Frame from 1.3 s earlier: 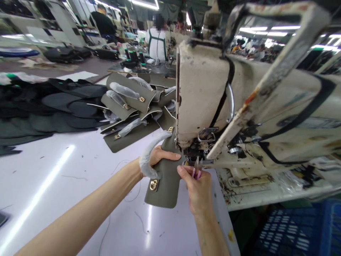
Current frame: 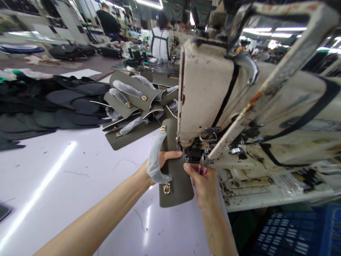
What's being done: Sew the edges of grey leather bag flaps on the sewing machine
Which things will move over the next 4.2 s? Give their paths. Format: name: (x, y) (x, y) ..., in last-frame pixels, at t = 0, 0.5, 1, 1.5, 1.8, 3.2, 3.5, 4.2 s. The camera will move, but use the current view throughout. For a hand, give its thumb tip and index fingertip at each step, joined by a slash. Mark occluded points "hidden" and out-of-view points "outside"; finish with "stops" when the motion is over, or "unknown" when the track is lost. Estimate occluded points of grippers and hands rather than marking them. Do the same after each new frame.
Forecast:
grey leather bag flap with wrapped handle: (173, 165) (173, 165) (179, 173) (178, 172) (177, 170) (174, 151) (173, 147) (171, 137)
pink thread snips: (202, 167) (197, 176) (214, 164) (212, 164) (211, 164) (206, 171) (206, 174) (195, 174)
left hand: (183, 154)/(184, 150) (183, 154)/(182, 148) (187, 157)/(179, 155) (186, 157)/(182, 155) (186, 157)/(180, 154) (170, 143)/(164, 134) (177, 140)/(176, 135) (179, 131)/(181, 131)
right hand: (185, 164)/(184, 166) (186, 169)/(184, 176) (198, 163)/(198, 170) (198, 162)/(196, 165) (197, 162)/(195, 166) (190, 170)/(190, 181) (187, 167)/(186, 176) (181, 161)/(177, 170)

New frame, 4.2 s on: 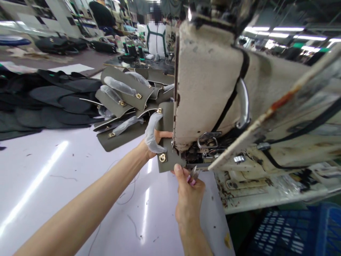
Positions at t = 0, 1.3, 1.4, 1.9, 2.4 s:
grey leather bag flap with wrapped handle: (167, 139) (140, 168) (143, 176) (148, 183) (132, 185)
pink thread snips: (192, 178) (195, 179) (200, 178) (201, 176) (203, 178)
left hand: (176, 132)/(178, 132) (153, 166)/(150, 162) (152, 173)/(149, 167) (160, 193)/(159, 176) (179, 177)/(182, 157)
right hand: (178, 165)/(173, 173) (181, 169)/(180, 185) (183, 170)/(186, 187) (185, 167)/(190, 182) (185, 172)/(189, 187)

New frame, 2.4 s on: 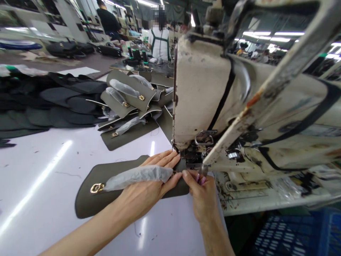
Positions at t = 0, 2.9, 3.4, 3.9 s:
grey leather bag flap with wrapped handle: (133, 182) hidden hidden (145, 198)
pink thread snips: (202, 177) hidden hidden (190, 174)

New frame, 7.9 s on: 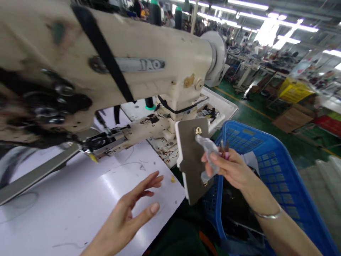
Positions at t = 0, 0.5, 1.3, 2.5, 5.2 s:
grey leather bag flap with wrapped handle: (196, 158) (38, 226) (45, 156) (35, 149) (65, 191)
pink thread snips: (223, 151) (112, 183) (112, 162) (102, 160) (118, 154)
left hand: (156, 205)/(153, 175) (48, 228)/(52, 220) (44, 156)/(46, 151) (41, 149)/(41, 145) unknown
right hand: (211, 157)/(203, 163) (71, 204)/(81, 195) (83, 166)/(90, 180) (69, 160)/(74, 176) (96, 157)/(111, 170)

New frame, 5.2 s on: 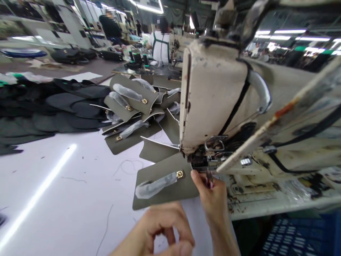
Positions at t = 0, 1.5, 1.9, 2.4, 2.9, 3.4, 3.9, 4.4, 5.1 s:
grey leather bag flap with wrapped handle: (157, 151) (152, 135) (130, 82) (153, 83) stops
grey leather bag flap with wrapped handle: (164, 182) (158, 185) (158, 185) (162, 185) stops
pink thread snips: (210, 181) (163, 176) (179, 212) (208, 186) (212, 181) (211, 184) (210, 178) (216, 190) (207, 194)
right hand: (196, 173)/(197, 190) (169, 162)/(158, 167) (184, 195)/(165, 207) (195, 181)/(193, 190) (198, 179)/(203, 195) (195, 181)/(192, 185) (191, 181)/(194, 189) (199, 189)/(195, 190) (194, 187)/(190, 200)

